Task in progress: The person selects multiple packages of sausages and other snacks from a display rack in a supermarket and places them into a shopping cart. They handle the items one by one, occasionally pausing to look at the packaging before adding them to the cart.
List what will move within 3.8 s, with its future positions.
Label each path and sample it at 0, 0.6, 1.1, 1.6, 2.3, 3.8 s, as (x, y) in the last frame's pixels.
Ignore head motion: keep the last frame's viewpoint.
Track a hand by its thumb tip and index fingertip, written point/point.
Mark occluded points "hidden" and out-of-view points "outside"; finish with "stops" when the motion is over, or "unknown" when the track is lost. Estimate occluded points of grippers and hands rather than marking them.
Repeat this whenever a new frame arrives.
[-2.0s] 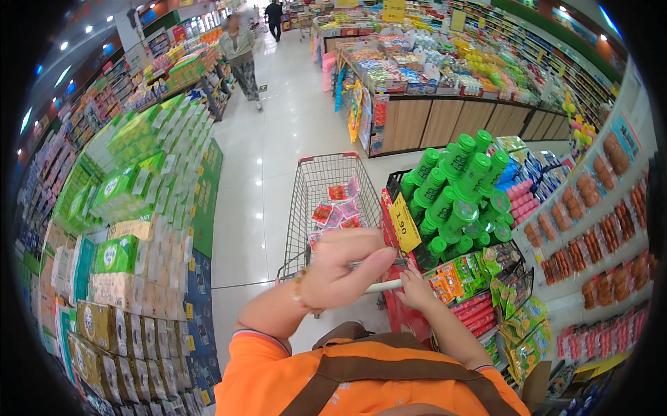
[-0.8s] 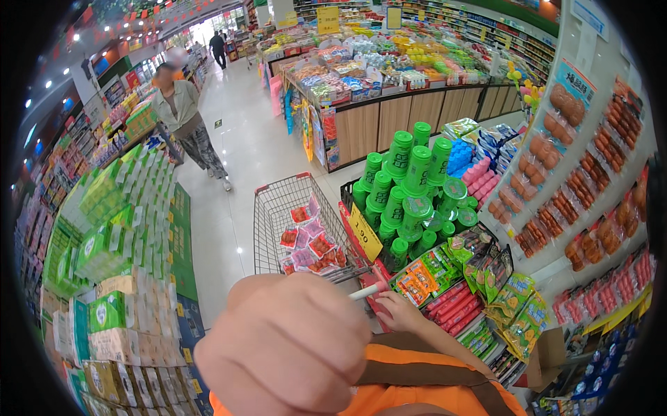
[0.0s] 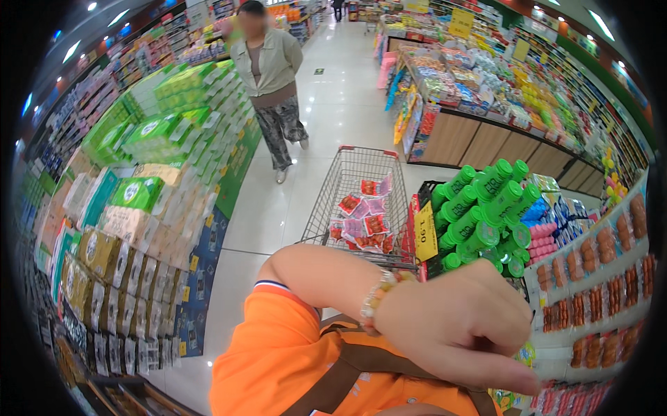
left hand: (517, 387)/(470, 344) outside/(505, 408) outside/(481, 391) (468, 375)/(458, 365) (456, 272)/(435, 290) (381, 291)/(378, 281)
right hand: (394, 302)/(400, 283) (394, 294)/(406, 287) (399, 305)/(408, 302) (415, 301)/(419, 292) (556, 352)/(565, 351) (401, 349)/(406, 345)

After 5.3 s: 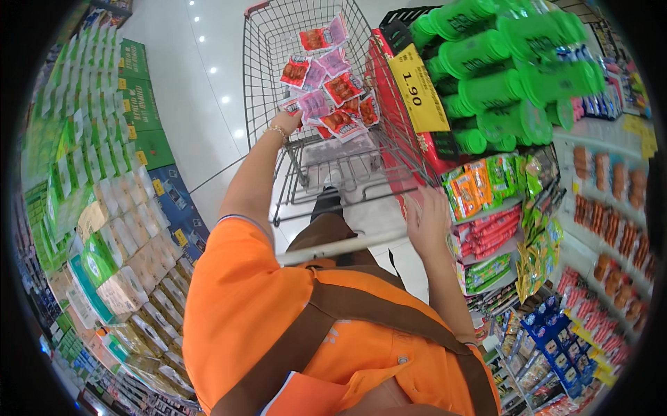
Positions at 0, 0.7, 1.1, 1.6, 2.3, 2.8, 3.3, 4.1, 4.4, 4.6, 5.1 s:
red snack packet with pink back: (314, 104) (312, 108) (303, 111) (307, 100) (365, 90) (500, 256) (492, 249) (508, 276) (489, 270) (489, 260) hidden
red snack packet with pink back: hidden (290, 112) (286, 115) (294, 107) (378, 141) (500, 262) (509, 239) (519, 261) (522, 268) (510, 253) (505, 237)
red snack packet with pink back: hidden hidden hidden hidden (415, 100) (502, 269) (496, 274) (507, 278) stops
left hand: (305, 114)/(293, 121) (314, 117)/(309, 119) (305, 122)/(300, 123) (306, 110)/(302, 114) (354, 131)/(350, 116) (459, 282)/(472, 269) (477, 245)/(478, 242) (472, 287)/(486, 279) (491, 260)/(494, 257) (484, 238)/(488, 235) (489, 229)/(497, 219)
right hand: (414, 205)/(422, 189) (415, 218)/(422, 201) (416, 219)/(422, 201) (415, 217)/(421, 199) (406, 212)/(429, 186) (488, 272)/(498, 250) (492, 283)/(493, 267) (496, 281)/(498, 265) (485, 274)/(490, 268) (486, 268)/(493, 267) (555, 358)/(552, 357)

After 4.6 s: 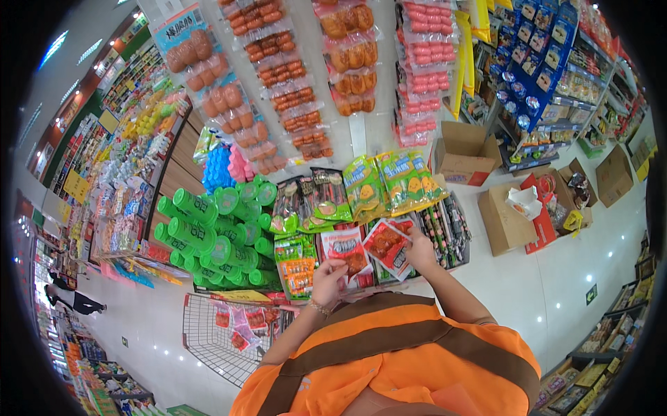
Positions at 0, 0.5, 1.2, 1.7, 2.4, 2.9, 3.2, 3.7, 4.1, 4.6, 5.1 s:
blue-label sausage pack: (185, 44) (185, 44) (185, 44) (185, 44) (185, 44) (188, 37) (181, 41) (160, 100) (239, 243) (251, 256) (254, 261)
left hand: (346, 267)/(343, 263) (349, 254)/(345, 242) (348, 259)/(338, 244) (343, 265)/(329, 253) (324, 293)/(319, 287) (311, 305)/(308, 300) (310, 307)/(309, 302) (301, 309)/(301, 304) (261, 287)/(264, 276) (281, 276)/(270, 259) (283, 281)/(276, 266)
right hand: (409, 243)/(410, 233) (342, 260)/(372, 243) outside/(319, 337) (300, 133)/(329, 133) (233, 76)/(242, 45) (207, 50)/(237, 12) (200, 43)/(212, 40) (184, 63)/(185, 58) (284, 239)/(279, 220) (294, 255)/(288, 236) (295, 261)/(291, 247)

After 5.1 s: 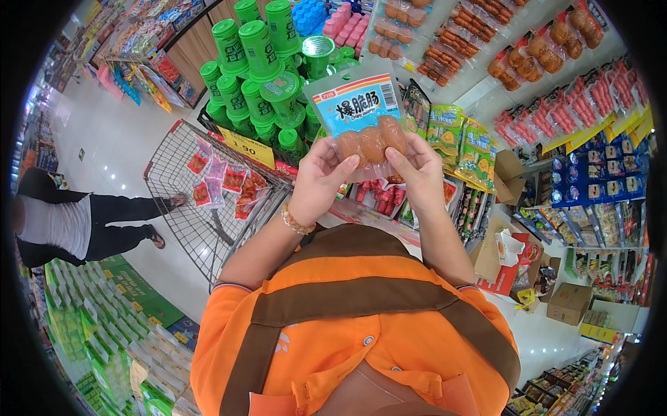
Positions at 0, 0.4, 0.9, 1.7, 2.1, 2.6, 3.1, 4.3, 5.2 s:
blue-label sausage pack: (362, 120) (358, 122) (350, 121) (402, 127) (398, 139) (391, 135) (402, 139) hidden hidden
left hand: (356, 160)/(353, 140) (353, 164)/(351, 142) (347, 163)/(341, 140) (388, 221)/(396, 186) (386, 222)/(391, 206) (379, 214)/(382, 199) (389, 132)/(394, 123) unknown
right hand: (389, 150)/(388, 134) (385, 152)/(384, 133) (377, 151)/(376, 129) (396, 126)/(363, 159) (389, 133)/(358, 178) (378, 136)/(352, 167) (419, 148)/(431, 127) unknown

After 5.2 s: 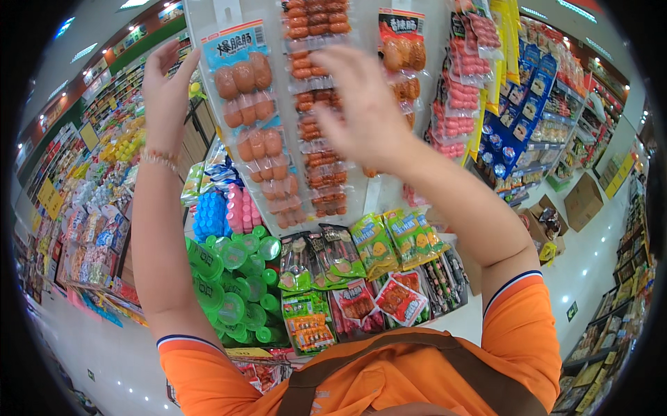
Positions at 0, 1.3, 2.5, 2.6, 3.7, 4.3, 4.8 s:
red-and-black-label sausage pack: (401, 44) (406, 76) (378, 250) (377, 251) (330, 268) (302, 315) (317, 311)
left hand: (198, 50)/(181, 43) (300, 295)/(282, 271) (378, 303)/(357, 279) (377, 302)/(357, 278) (329, 282)/(335, 272) (297, 324)/(304, 320) (305, 321)/(312, 315)
right hand: (329, 104)/(325, 59) (459, 73)/(377, 61) (430, 242)/(366, 248) (429, 244)/(364, 248) (355, 277)/(347, 249) (390, 313)/(394, 280) (413, 296)/(407, 274)

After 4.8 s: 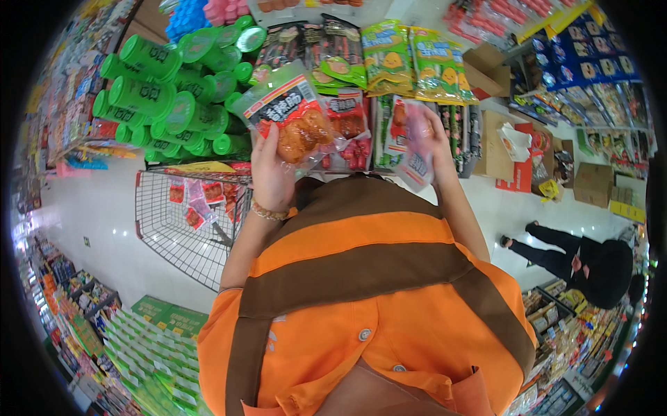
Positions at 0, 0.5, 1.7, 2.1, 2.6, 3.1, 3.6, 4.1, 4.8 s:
red snack packet with pink back: (414, 144) (439, 126) (449, 134) (453, 136) (411, 123) (404, 135) stops
red-and-black-label sausage pack: (288, 118) (299, 121) (300, 128) (300, 128) (268, 70) (296, 46) (301, 45) (294, 45) (294, 45)
left hand: (269, 129)/(281, 123) (280, 128)/(295, 124) (284, 136)/(295, 133) (290, 136)/(298, 132) (269, 82)/(272, 76) (296, 57)/(282, 54) (309, 48)/(295, 32) (408, 9)/outside (411, 11)/(399, 12)
right hand: (418, 136)/(417, 108) (492, 118)/(423, 79) (513, 137)/(420, 72) (512, 140)/(429, 79) (411, 141)/(416, 110) (403, 103)/(420, 80) outside outside unknown

